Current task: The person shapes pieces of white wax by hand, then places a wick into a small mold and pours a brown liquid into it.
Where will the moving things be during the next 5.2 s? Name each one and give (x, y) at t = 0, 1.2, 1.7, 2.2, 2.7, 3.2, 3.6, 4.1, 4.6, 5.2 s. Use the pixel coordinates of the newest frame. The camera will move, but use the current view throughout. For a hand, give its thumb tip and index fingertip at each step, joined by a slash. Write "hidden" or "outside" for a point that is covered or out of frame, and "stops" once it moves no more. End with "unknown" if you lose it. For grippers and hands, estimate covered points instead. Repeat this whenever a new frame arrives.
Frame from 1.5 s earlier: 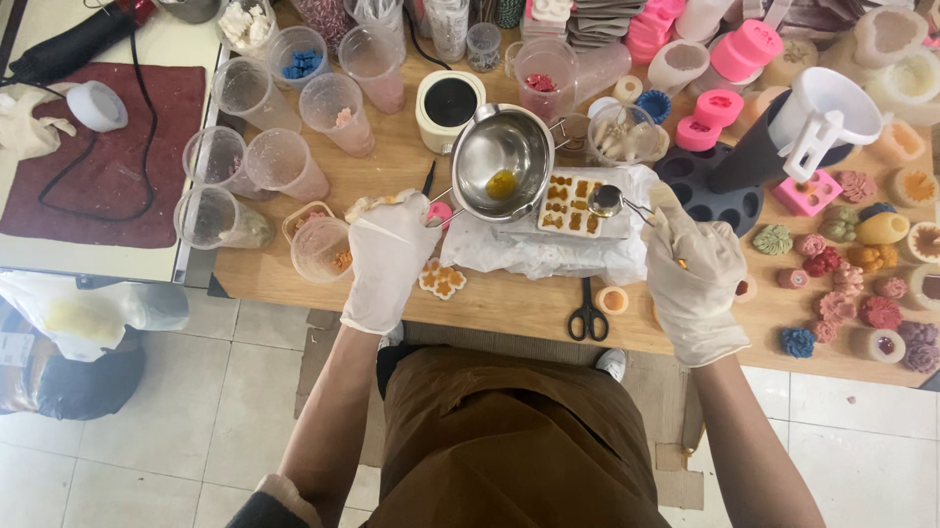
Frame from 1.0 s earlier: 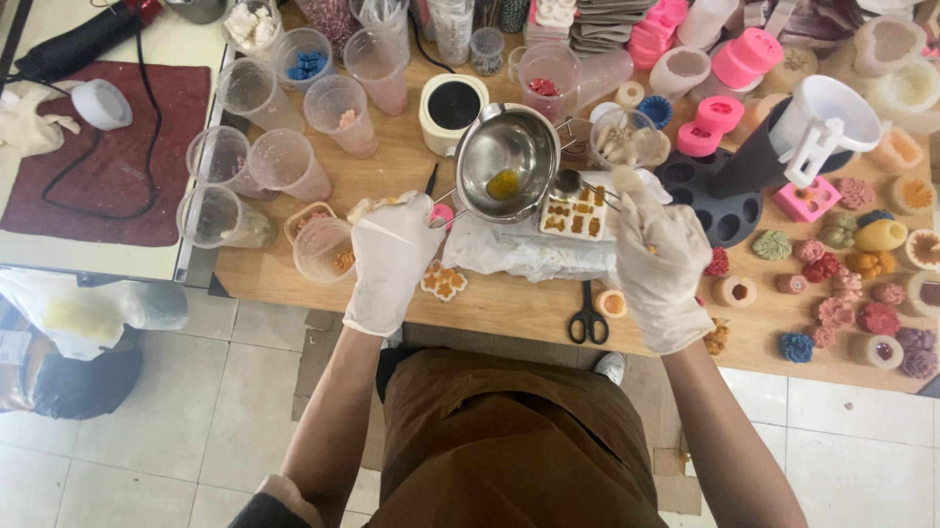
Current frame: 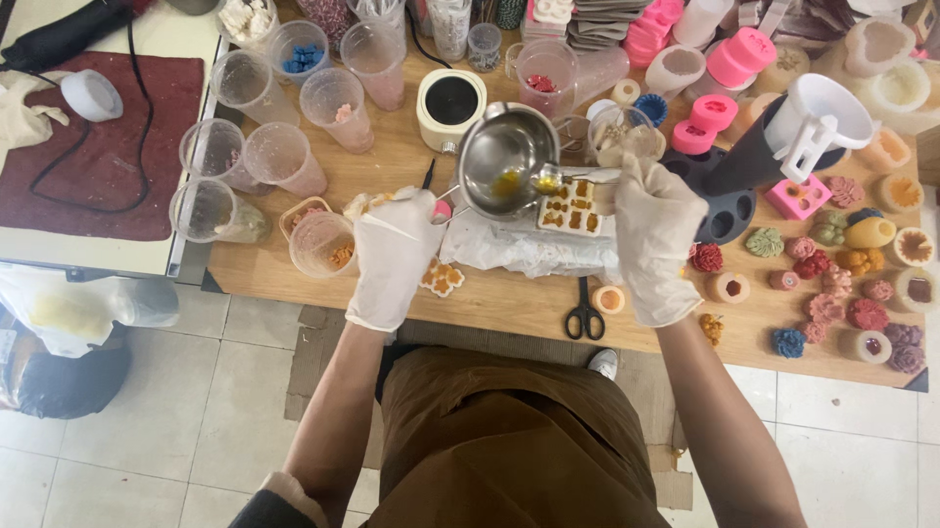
stainless steel melting pot: (508, 161) (521, 160) (539, 164) (545, 166) (537, 170) (480, 156) (484, 158) stops
small metal ladle spoon: (552, 179) (546, 165) (553, 155) (556, 160) (559, 182) (605, 178) (599, 178) (587, 179) (607, 180) (583, 174)
left hand: (440, 213)/(428, 215) (449, 217)/(435, 217) (472, 225)/(451, 218) (473, 227)/(456, 218) (474, 226)/(452, 219) (417, 217)/(407, 209) (420, 217)/(412, 208) (420, 217)/(410, 211) stops
right hand: (625, 162)/(613, 163) (612, 160)/(605, 140) (593, 164)/(586, 131) (603, 174)/(596, 143) (630, 156)/(615, 163) (666, 172)/(655, 162) (662, 180)/(651, 163) (641, 185)/(639, 159) (654, 199)/(652, 172) (633, 203)/(627, 169)

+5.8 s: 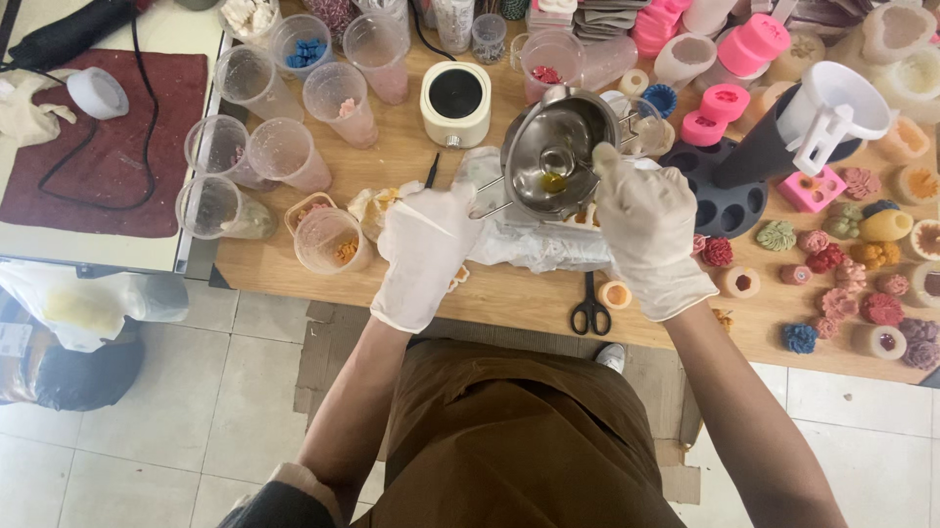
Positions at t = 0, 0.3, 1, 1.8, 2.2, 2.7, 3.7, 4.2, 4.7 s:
stainless steel melting pot: (560, 153) (544, 159) (495, 146) (498, 142) (540, 145) (550, 158) (497, 151) (505, 147) (533, 153)
small metal ladle spoon: (561, 163) (581, 165) (589, 161) (606, 175) (556, 154) (573, 177) (631, 167) (648, 144) (560, 154)
left hand: (478, 217)/(463, 206) (475, 218)/(457, 212) (433, 208)/(412, 211) (434, 203)/(412, 207) (460, 208)/(446, 209) (465, 217)/(459, 214) (432, 217)/(422, 191) (437, 211)/(417, 209) (456, 221)/(439, 215)
right hand: (599, 171)/(596, 153) (660, 149)/(644, 151) (645, 166)/(642, 140) (653, 190)/(647, 161) (598, 169)/(595, 131) (658, 142)/(639, 151) (686, 183)/(689, 149) (711, 170)/(711, 143) (607, 184)/(606, 146)

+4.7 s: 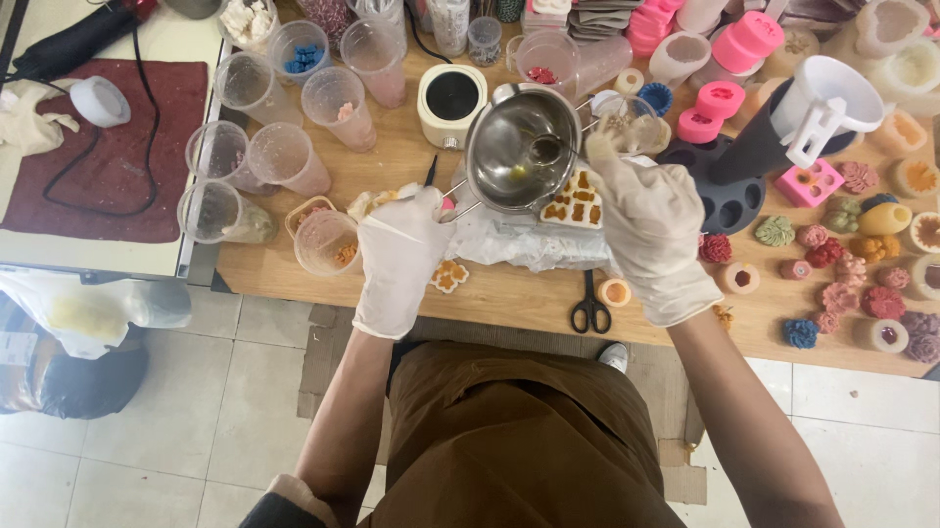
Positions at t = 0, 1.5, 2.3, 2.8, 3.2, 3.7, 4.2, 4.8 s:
stainless steel melting pot: (523, 148) (449, 101) (449, 80) stops
small metal ladle spoon: (551, 150) hidden (454, 85) stops
left hand: (450, 220)/(433, 214) (432, 165)/(420, 176) (656, 279)/(651, 255) (685, 348)/(679, 344) (612, 226)/(615, 229) (467, 144)/(517, 117) (515, 190)/(517, 168) (569, 192)/(577, 182)
right hand: (598, 177)/(595, 139) (683, 197)/(690, 182) (662, 142)/(662, 116) (692, 91)/(670, 62) (714, 119)/(641, 88) (465, 247)/(483, 251) (589, 176)/(548, 163) (649, 152)/(545, 132)

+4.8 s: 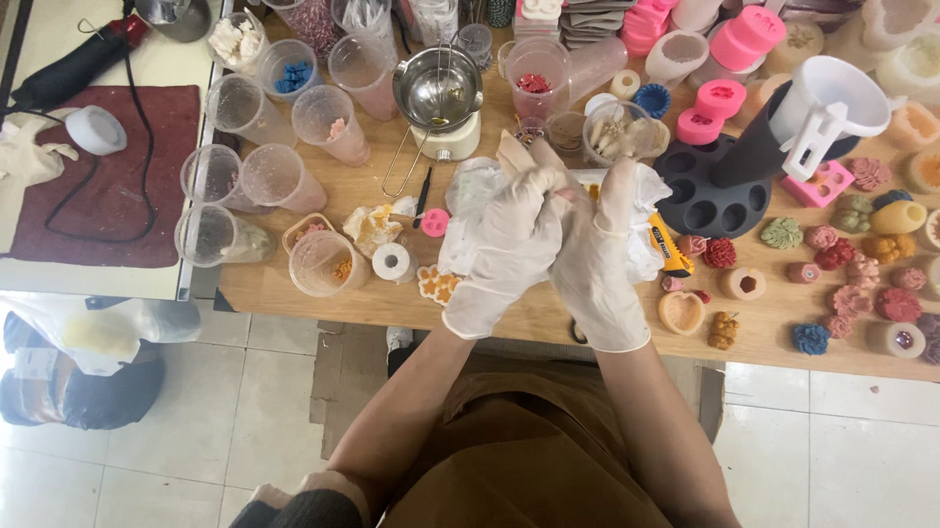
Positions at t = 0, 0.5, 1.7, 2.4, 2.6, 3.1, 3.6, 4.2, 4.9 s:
small round beige mold with dark red wax: (746, 283) (746, 283) (746, 283) (746, 283) (746, 283) (746, 283) (717, 263) stops
left hand: (558, 200)/(566, 190) (539, 249)/(540, 144) (541, 248)/(541, 143) (544, 245)/(548, 138) (544, 247)/(548, 141) (545, 243)/(552, 140) (551, 243)/(549, 138) (546, 243)/(551, 143) (557, 244)/(557, 140)
right hand: (636, 161)/(531, 140) (599, 240)/(663, 122) (580, 251)/(621, 150) (582, 243)/(626, 142) (600, 252)/(644, 156) (712, 283)/(754, 248) (690, 276)/(718, 260) (732, 310)/(740, 281) (624, 250)/(687, 159)

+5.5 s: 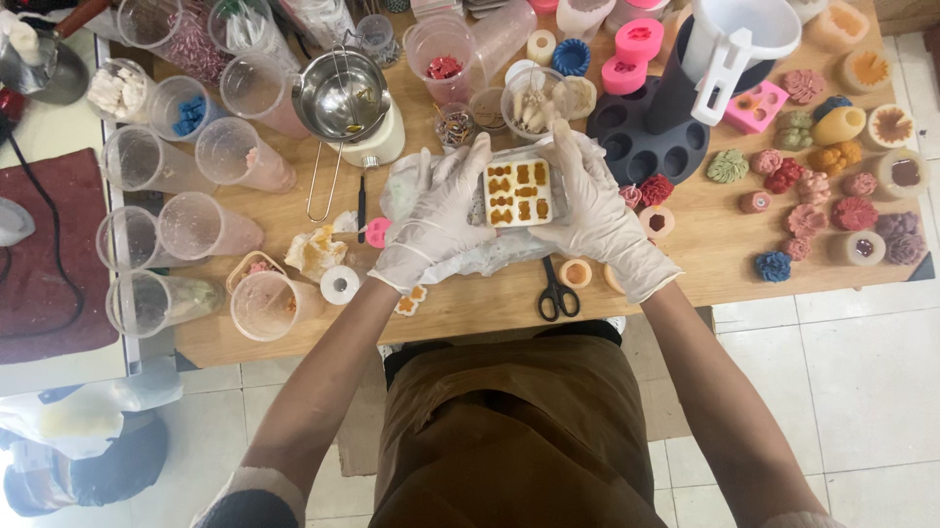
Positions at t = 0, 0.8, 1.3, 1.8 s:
white square multi-cavity silicone mold: (519, 194) (522, 191) (594, 193) (672, 208)
left hand: (494, 240)/(487, 138) (502, 234)/(494, 137) (571, 236)/(582, 124) (639, 238)/(686, 143)
right hand: (536, 231)/(561, 123) (538, 231)/(569, 121) (601, 241)/(669, 121) (685, 250)/(779, 153)

